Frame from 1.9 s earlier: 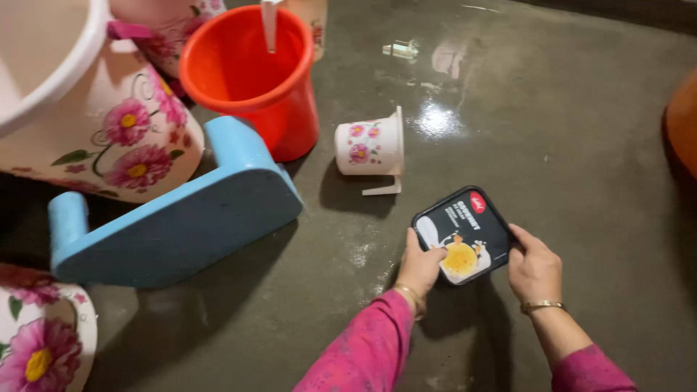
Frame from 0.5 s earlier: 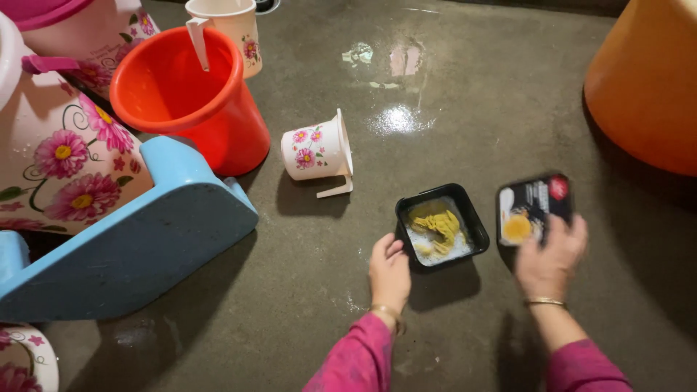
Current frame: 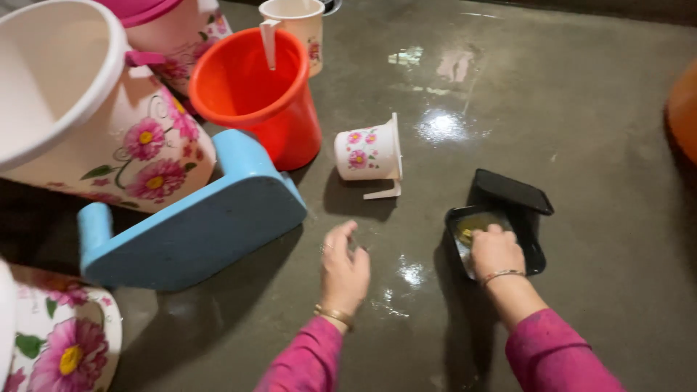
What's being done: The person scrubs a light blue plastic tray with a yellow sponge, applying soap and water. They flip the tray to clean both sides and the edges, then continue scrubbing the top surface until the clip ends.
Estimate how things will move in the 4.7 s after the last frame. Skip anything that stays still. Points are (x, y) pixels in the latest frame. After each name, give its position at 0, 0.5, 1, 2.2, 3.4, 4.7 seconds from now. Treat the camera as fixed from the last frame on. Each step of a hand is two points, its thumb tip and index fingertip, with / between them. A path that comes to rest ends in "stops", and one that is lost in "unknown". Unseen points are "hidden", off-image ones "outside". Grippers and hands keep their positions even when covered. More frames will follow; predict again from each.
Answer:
light blue plastic stool (tray): (194, 226) (181, 236) (204, 251) (267, 309) (266, 315) (258, 312)
yellow scrubbing sponge: (470, 234) (441, 214) (250, 220) (202, 301) (217, 334) (207, 332)
left hand: (358, 252)/(352, 228) (237, 224)/(214, 191) (186, 255)/(179, 248) (177, 339)/(186, 307) (190, 344)/(200, 310) (196, 352)/(180, 321)
right hand: (476, 240)/(474, 236) (448, 208)/(450, 200) (261, 228)/(257, 205) (208, 330)/(201, 304) (210, 386)/(198, 346) (217, 360)/(213, 331)

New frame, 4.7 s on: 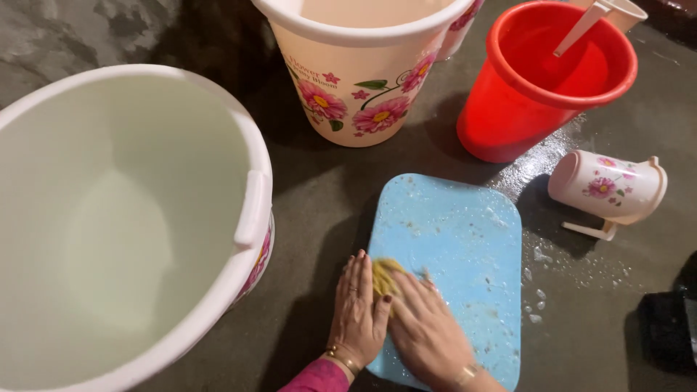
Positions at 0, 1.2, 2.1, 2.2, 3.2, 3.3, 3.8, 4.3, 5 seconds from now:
light blue plastic stool (tray): (446, 281) (443, 280) (443, 277) (447, 274) (421, 272) (420, 269) (439, 252) stops
yellow scrubbing sponge: (387, 277) (387, 262) (517, 264) (526, 266) (409, 207) (403, 240) (418, 201) (422, 207) (453, 168)
left hand: (386, 294)/(365, 254) (387, 293)/(363, 254) (390, 290)/(367, 252) (392, 290)/(367, 253) (438, 304)/(399, 231) (437, 299)/(406, 229) (398, 239)/(404, 227) (399, 232)/(400, 230) (397, 257)/(397, 244)
right hand: (397, 310)/(395, 279) (399, 295)/(394, 259) (495, 288)/(513, 264) (511, 274)/(516, 268) (410, 248)/(402, 211) (419, 281)/(405, 233) (434, 213)/(426, 196) (447, 239)/(430, 202) (471, 194)/(461, 153)

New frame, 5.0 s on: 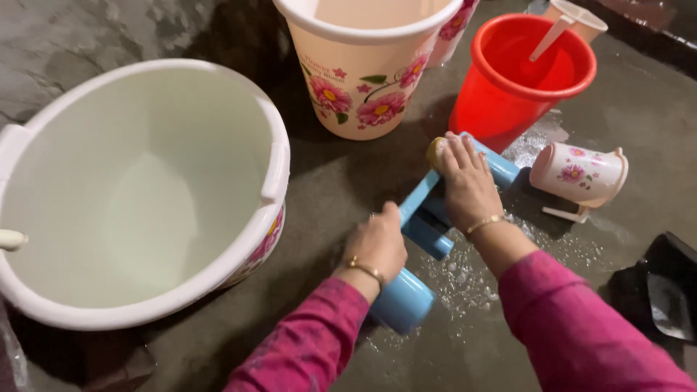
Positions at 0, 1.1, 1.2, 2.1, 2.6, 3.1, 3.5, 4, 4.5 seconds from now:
light blue plastic stool (tray): (425, 223) (394, 208) (393, 207) (399, 204) (445, 228) (447, 219) stops
yellow scrubbing sponge: (438, 152) (435, 241) (420, 239) (451, 252) (473, 233) (426, 262) (465, 268) (447, 237) (437, 233)
left hand: (390, 227)/(390, 217) (406, 222)/(379, 193) (403, 222)/(379, 194) (411, 226)/(380, 189) (434, 226)/(428, 208) (429, 217)/(424, 202) (429, 215)/(423, 201) (430, 222)/(423, 203) (428, 225)/(424, 205)
right hand: (452, 175)/(444, 140) (429, 272)/(440, 245) (424, 275)/(431, 249) (439, 281)/(450, 245) (467, 233)/(454, 229) (399, 282)/(396, 265) (449, 277)/(449, 263) (431, 240)/(434, 240) (432, 232)/(438, 224)

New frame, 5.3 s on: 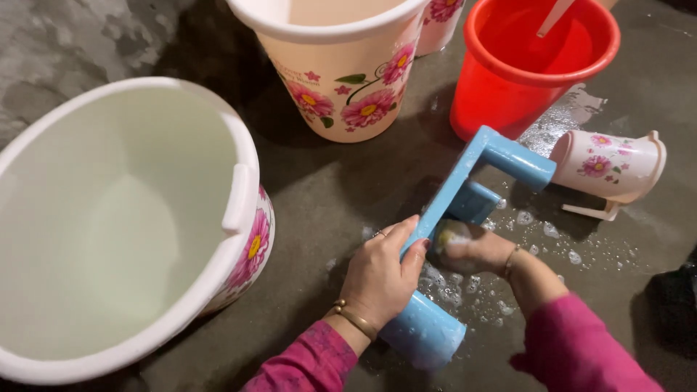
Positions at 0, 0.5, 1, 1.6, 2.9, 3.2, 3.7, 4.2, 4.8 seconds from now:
light blue plastic stool (tray): (441, 234) (455, 227) (456, 229) (451, 231) (456, 228) (435, 231) (458, 233) (486, 246) (510, 261)
yellow scrubbing sponge: (449, 240) (448, 238) (431, 236) (447, 251) (450, 241) (535, 261) (557, 205) (485, 252) (566, 216)
left hand: (422, 241)/(414, 217) (397, 234)/(414, 194) (371, 234)/(354, 213) (375, 233)/(357, 221) (378, 234)/(360, 219) (394, 244)/(377, 200) (391, 223)/(400, 215) (413, 263)/(433, 203) (497, 236)/(483, 215)
right hand: (443, 255)/(435, 251) (441, 264)/(433, 245) (434, 246)/(441, 237) (448, 256)/(459, 248) (436, 246)/(436, 248) (511, 275)/(511, 261) (554, 178)/(534, 195) (471, 251)/(472, 249) (564, 220)/(561, 201)

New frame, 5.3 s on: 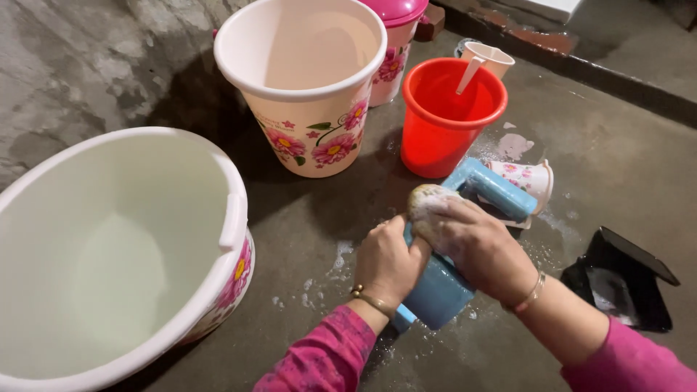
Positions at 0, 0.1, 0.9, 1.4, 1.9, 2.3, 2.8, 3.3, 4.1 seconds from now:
light blue plastic stool (tray): (449, 245) (444, 242) (446, 246) (440, 249) (438, 240) (441, 239) (436, 238) (439, 241) (452, 244)
yellow scrubbing sponge: (432, 209) (447, 188) (439, 193) (452, 178) (455, 181) (460, 179) (481, 179) (482, 181) (458, 199)
left hand: (424, 231)/(410, 222) (423, 233)/(408, 229) (425, 226)/(412, 221) (423, 230)/(410, 224) (420, 231)/(394, 212) (430, 250)/(383, 201) (424, 246)/(389, 201) (428, 247)/(392, 202) (426, 249)/(394, 208)
right hand: (450, 224)/(432, 207) (451, 217)/(443, 212) (452, 212)/(432, 205) (453, 208)/(433, 193) (447, 189)/(451, 178) (439, 187)/(440, 195) (469, 191)/(488, 189) (469, 194)/(488, 188) (449, 205)/(455, 198)

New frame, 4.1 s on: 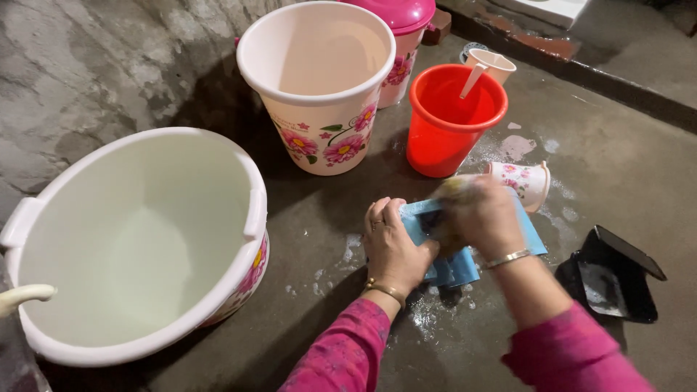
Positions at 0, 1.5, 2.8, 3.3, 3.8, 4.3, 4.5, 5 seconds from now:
light blue plastic stool (tray): (452, 234) (411, 227) (417, 226) (432, 232) (434, 231) (436, 233) (435, 231) (434, 228)
yellow scrubbing sponge: (457, 194) (427, 191) (417, 197) (391, 224) (415, 214) (409, 216) (413, 208) (405, 210)
left hand: (428, 239)/(400, 201) (406, 204)/(398, 172) (368, 211)/(345, 199) (373, 243)/(363, 228) (378, 245)/(369, 222) stops
right hand: (450, 199)/(455, 194) (426, 209)/(424, 179) (425, 219)/(416, 185) (392, 234)/(381, 218) (421, 228)/(408, 201) (417, 232)/(403, 205) (413, 229)/(398, 206) (410, 233)/(390, 210)

